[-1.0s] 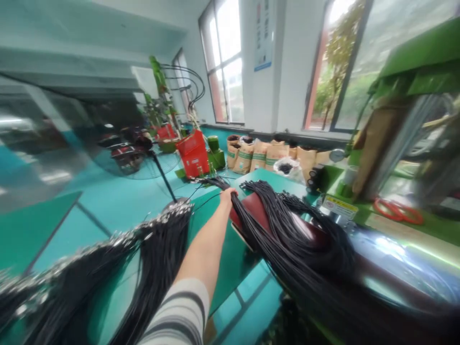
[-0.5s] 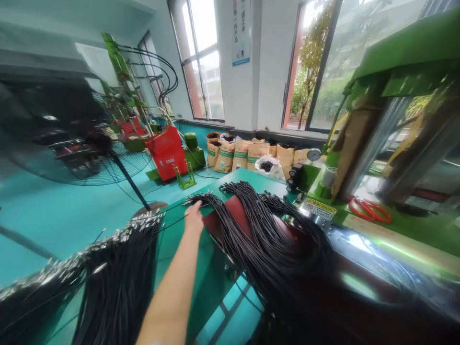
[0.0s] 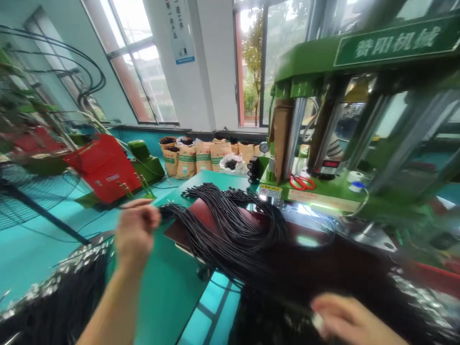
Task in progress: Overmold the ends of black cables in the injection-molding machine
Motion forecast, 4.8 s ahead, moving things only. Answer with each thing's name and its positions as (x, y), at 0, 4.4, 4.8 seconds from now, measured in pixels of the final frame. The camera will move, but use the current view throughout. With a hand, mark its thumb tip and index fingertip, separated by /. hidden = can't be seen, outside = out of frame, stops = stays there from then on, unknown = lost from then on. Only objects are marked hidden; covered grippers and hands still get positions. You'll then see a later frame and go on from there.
long bundle of black cables with metal connectors: (259, 269) (260, 267) (263, 250)
left hand: (136, 206)/(154, 209) (166, 225)/(178, 220) (238, 220)/(250, 213)

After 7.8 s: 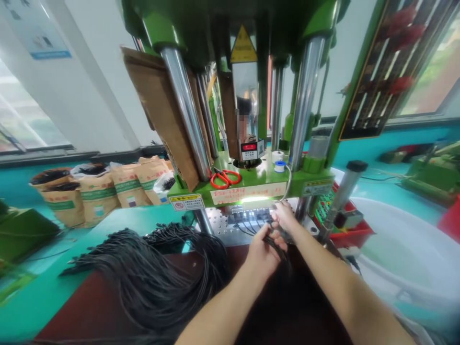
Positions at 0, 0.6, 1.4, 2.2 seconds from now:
small bunch of black cables: (273, 240) (153, 282) (167, 243) hidden
long metal mold bar: (260, 221) (263, 238) (262, 250) hidden
left hand: (267, 222)/(274, 224) (123, 254)/(126, 274) (147, 229)/(137, 239) (140, 232)/(105, 243)
right hand: (273, 198)/(272, 204) (289, 223)/(288, 225) unknown

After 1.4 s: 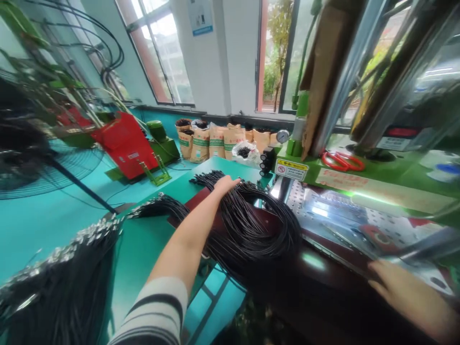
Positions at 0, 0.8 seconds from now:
curved bundle of black cables with molded ends: (255, 235) (246, 229)
left hand: (240, 179)/(231, 183) (231, 179)/(212, 176)

